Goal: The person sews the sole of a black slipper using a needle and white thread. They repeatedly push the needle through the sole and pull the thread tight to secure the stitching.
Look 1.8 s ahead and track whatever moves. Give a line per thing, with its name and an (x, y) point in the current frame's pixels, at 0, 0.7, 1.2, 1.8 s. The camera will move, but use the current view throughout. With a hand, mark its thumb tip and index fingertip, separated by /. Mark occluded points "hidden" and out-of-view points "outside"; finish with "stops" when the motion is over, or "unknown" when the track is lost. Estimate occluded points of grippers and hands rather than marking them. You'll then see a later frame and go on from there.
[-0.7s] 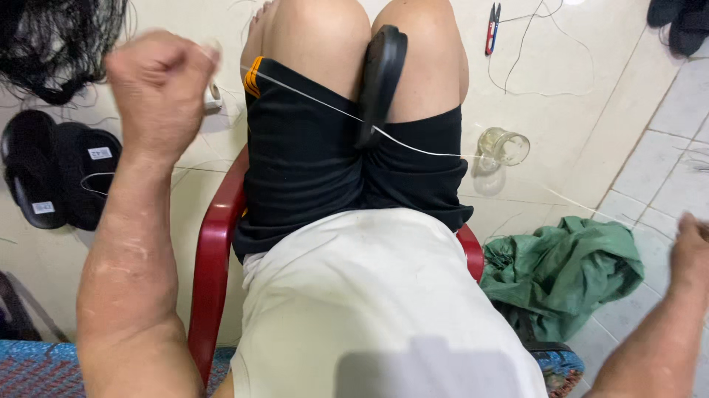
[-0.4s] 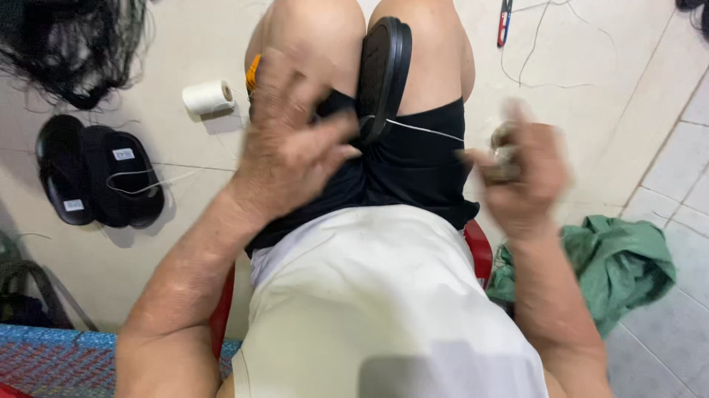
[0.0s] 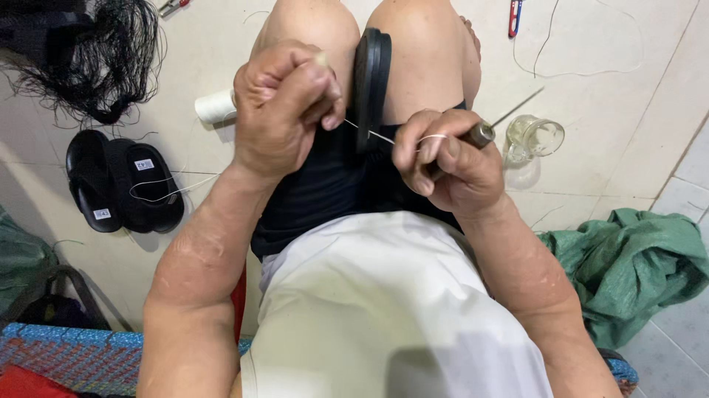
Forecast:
black slipper being sewn: (371, 86) (371, 86) (379, 78) (389, 86)
sewing awl needle with handle: (483, 132) (434, 141) (424, 133) (399, 123)
white stitching thread: (379, 136) (382, 135) (382, 132) (358, 141)
left hand: (325, 67)/(329, 94) (241, 104)/(227, 88) (377, 135)/(360, 86) (349, 151)/(344, 157)
right hand: (442, 146)/(424, 160) (433, 155)/(438, 139) (432, 123)/(403, 133) (400, 123)/(401, 125)

